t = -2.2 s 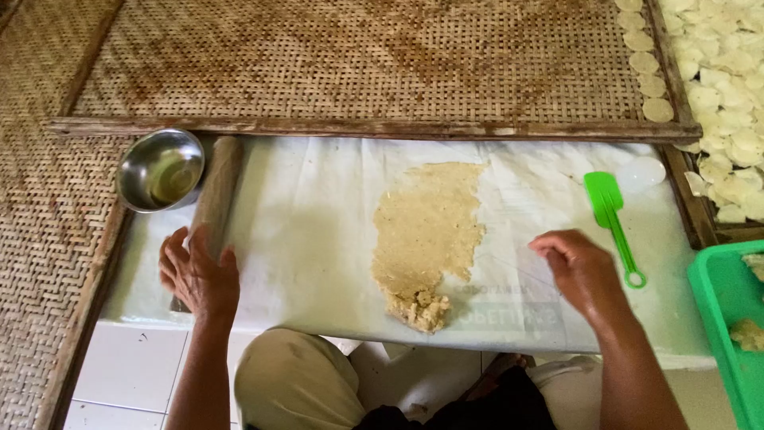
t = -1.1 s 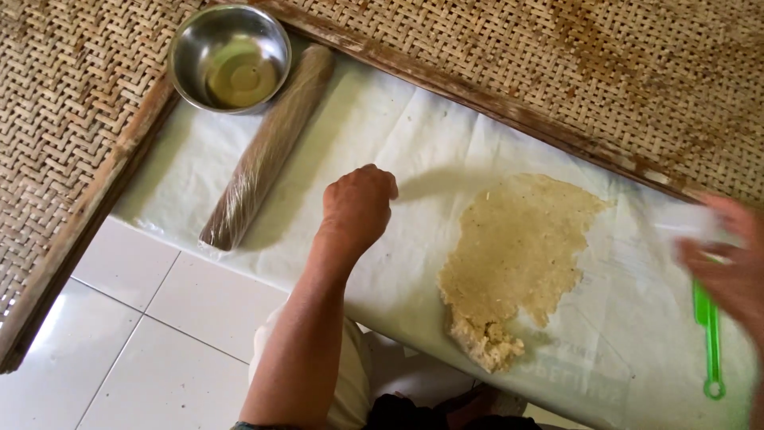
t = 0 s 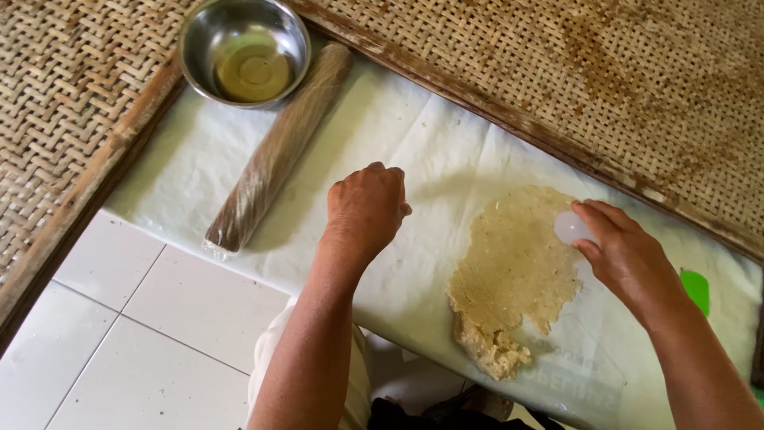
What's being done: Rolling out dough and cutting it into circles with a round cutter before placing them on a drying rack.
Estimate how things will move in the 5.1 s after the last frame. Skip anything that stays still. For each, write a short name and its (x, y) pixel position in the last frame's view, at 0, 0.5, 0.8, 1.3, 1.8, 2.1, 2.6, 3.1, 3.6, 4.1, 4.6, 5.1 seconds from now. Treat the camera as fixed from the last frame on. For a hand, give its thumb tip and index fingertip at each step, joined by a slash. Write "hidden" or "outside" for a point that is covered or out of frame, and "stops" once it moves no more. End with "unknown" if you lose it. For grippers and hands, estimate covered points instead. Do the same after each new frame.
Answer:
translucent white round plastic cutter: (572, 227) (567, 221) (568, 226) (575, 226) (575, 224) (578, 228) (578, 226) (580, 226) (582, 227) (652, 191) (560, 208) (535, 208)
left hand: (403, 210)/(389, 202) (406, 213)/(392, 202) (407, 217)/(396, 207) (416, 226)/(408, 210) (418, 234)/(412, 218) (412, 232)/(417, 223) (453, 240)/(452, 223) (444, 252)/(454, 232) (438, 250)/(449, 231) (432, 244)/(441, 225) (423, 242)/(431, 222) (411, 232)/(420, 214)
right hand: (574, 246)/(576, 204) (568, 243)/(575, 201) (568, 241)/(577, 202) (571, 243)/(577, 201) (568, 242)/(579, 199) (570, 241)/(584, 198) (606, 236)/(605, 233) (503, 321)/(490, 307) (581, 245)/(587, 200) (639, 210)/(655, 176) (561, 230)/(564, 183) (540, 229)/(534, 185)

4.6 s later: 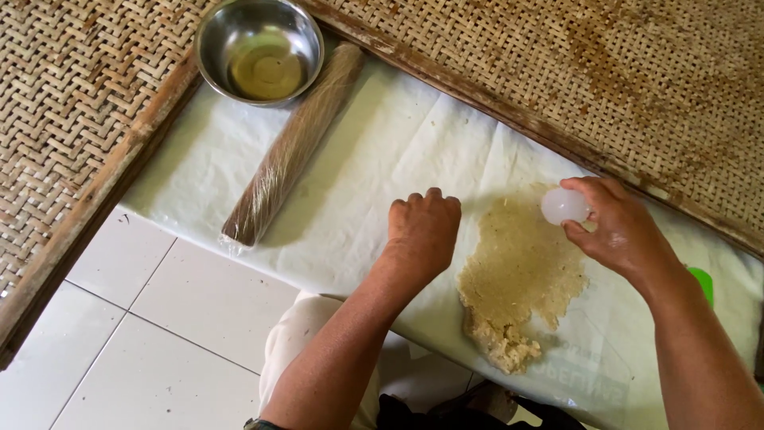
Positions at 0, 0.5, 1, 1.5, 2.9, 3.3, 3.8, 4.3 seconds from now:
translucent white round plastic cutter: (563, 207) (539, 207) (538, 205) (533, 204) (584, 185) (524, 211) (505, 212) (499, 208)
left hand: (431, 241)/(438, 221) (419, 231)/(427, 214) stops
right hand: (564, 228)/(567, 183) (543, 227)/(538, 185) (537, 226)/(543, 185) (525, 214)/(549, 182) (581, 196)/(588, 170) (526, 233)/(522, 189) (509, 233)/(505, 192) (514, 229)/(509, 187)

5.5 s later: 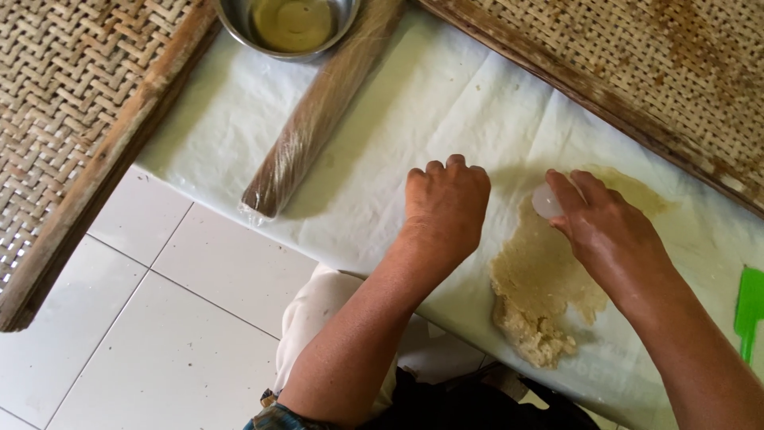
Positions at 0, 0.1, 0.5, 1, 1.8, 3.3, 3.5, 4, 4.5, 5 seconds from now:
translucent white round plastic cutter: (549, 201) (550, 201) (557, 206) (557, 203) (554, 200) (561, 206) (610, 191) (621, 251) (600, 240) (589, 235)
left hand: (455, 217)/(460, 198) (454, 218)/(461, 198) (457, 225)/(463, 203) (456, 220)/(463, 202) (455, 223)/(463, 203) (453, 225)/(461, 205) (453, 228)/(460, 214) (452, 231)/(455, 222) (423, 229)/(433, 226) (431, 236)/(438, 229)
right hand: (549, 223)/(556, 176) (547, 224)/(559, 175) (547, 233)/(550, 173) (558, 229)/(558, 181) (545, 225)/(559, 176) (552, 224)/(563, 179) (602, 216)/(619, 176) (611, 271)/(639, 221) (590, 263)/(611, 214) (585, 253)/(605, 211)

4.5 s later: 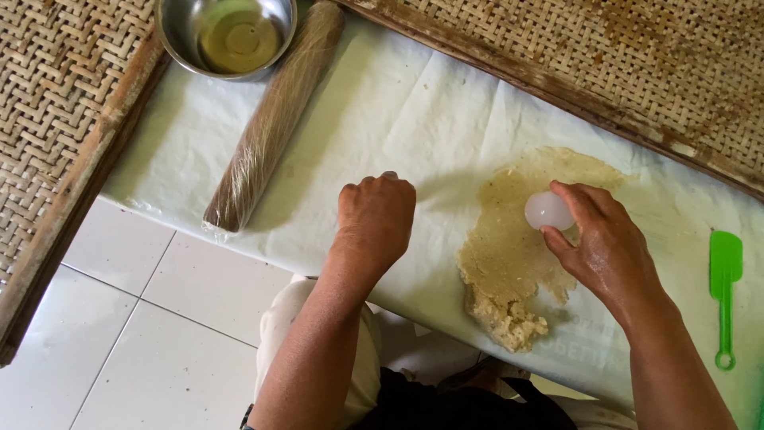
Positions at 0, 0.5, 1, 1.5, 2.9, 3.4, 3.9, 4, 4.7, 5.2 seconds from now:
translucent white round plastic cutter: (549, 211) (539, 208) (536, 207) (536, 206) (540, 205) (536, 205) (547, 209) (574, 194) (587, 225) (583, 224)
left hand: (381, 223)/(390, 219) (388, 228)/(395, 220) (395, 226)/(403, 216) (400, 229)/(405, 216) (404, 230)/(412, 221) (403, 233)/(409, 221) (404, 232)/(412, 224) (408, 230)/(417, 219) (397, 228)/(401, 227) (424, 228)/(402, 221)
right hand: (543, 235)/(556, 186) (537, 226)/(552, 183) (535, 230)/(538, 182) (528, 224)/(553, 176) (527, 220)/(549, 179) (542, 234)/(532, 194) (539, 216)/(561, 182) (572, 207)/(594, 175) (582, 247)/(591, 198) (579, 242)/(588, 199)

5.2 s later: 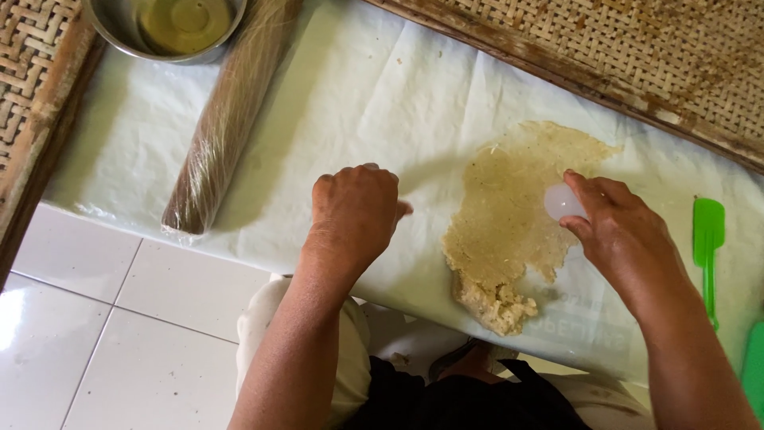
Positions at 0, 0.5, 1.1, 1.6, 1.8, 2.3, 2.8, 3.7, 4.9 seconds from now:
translucent white round plastic cutter: (565, 202) (562, 203) (560, 200) (568, 199) (561, 202) (565, 202) (635, 198) (545, 234) (538, 231)
left hand: (399, 215)/(376, 208) (367, 200)/(378, 193) (370, 205)/(379, 199) (370, 214)/(380, 204) (369, 213)/(380, 208) (372, 211)/(380, 211) (372, 218)/(383, 214) (373, 222)/(383, 215) (375, 225)/(385, 216)
right hand: (560, 221)/(570, 176) (562, 226)/(568, 176) (558, 224)/(563, 173) (556, 213)/(587, 174) (564, 229)/(560, 182) (561, 224)/(565, 180) (625, 215)/(639, 174) (547, 257)/(547, 210) (539, 257)/(540, 207)

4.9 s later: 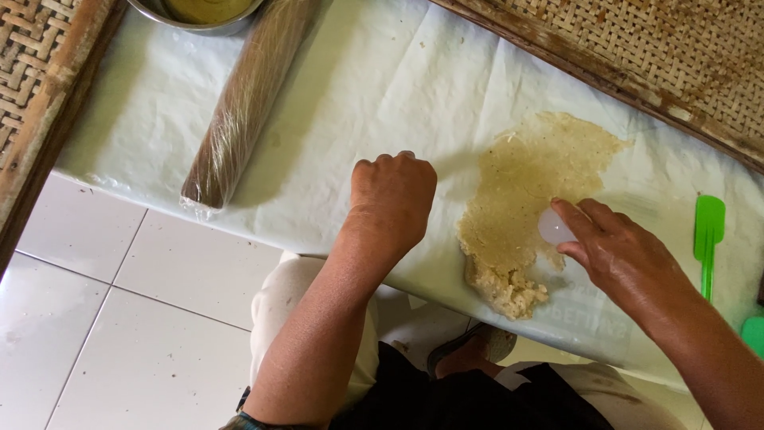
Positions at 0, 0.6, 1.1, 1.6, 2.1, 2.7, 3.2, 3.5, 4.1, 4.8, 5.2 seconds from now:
translucent white round plastic cutter: (557, 225) (566, 230) (558, 227) (566, 226) (571, 228) (571, 232) (606, 205) (516, 204) (494, 199) stops
left hand: (397, 210)/(407, 201) (402, 208)/(410, 199) (400, 205)/(410, 199) (398, 206)/(406, 205) (402, 204)/(411, 204) (400, 206)/(409, 205) (383, 181)/(387, 177) (374, 164)/(362, 157) (364, 181)/(373, 175) (370, 187)/(379, 181) (371, 190)/(380, 187)
right hand: (557, 250)/(561, 201) (557, 240)/(591, 202) (567, 257)/(556, 214) (555, 240)/(574, 204) (561, 245)/(588, 197) (564, 239)/(583, 205) (607, 225)/(623, 175) (514, 228)/(516, 174) (494, 220)/(497, 170) (515, 225)/(481, 186) (496, 224)/(487, 175)

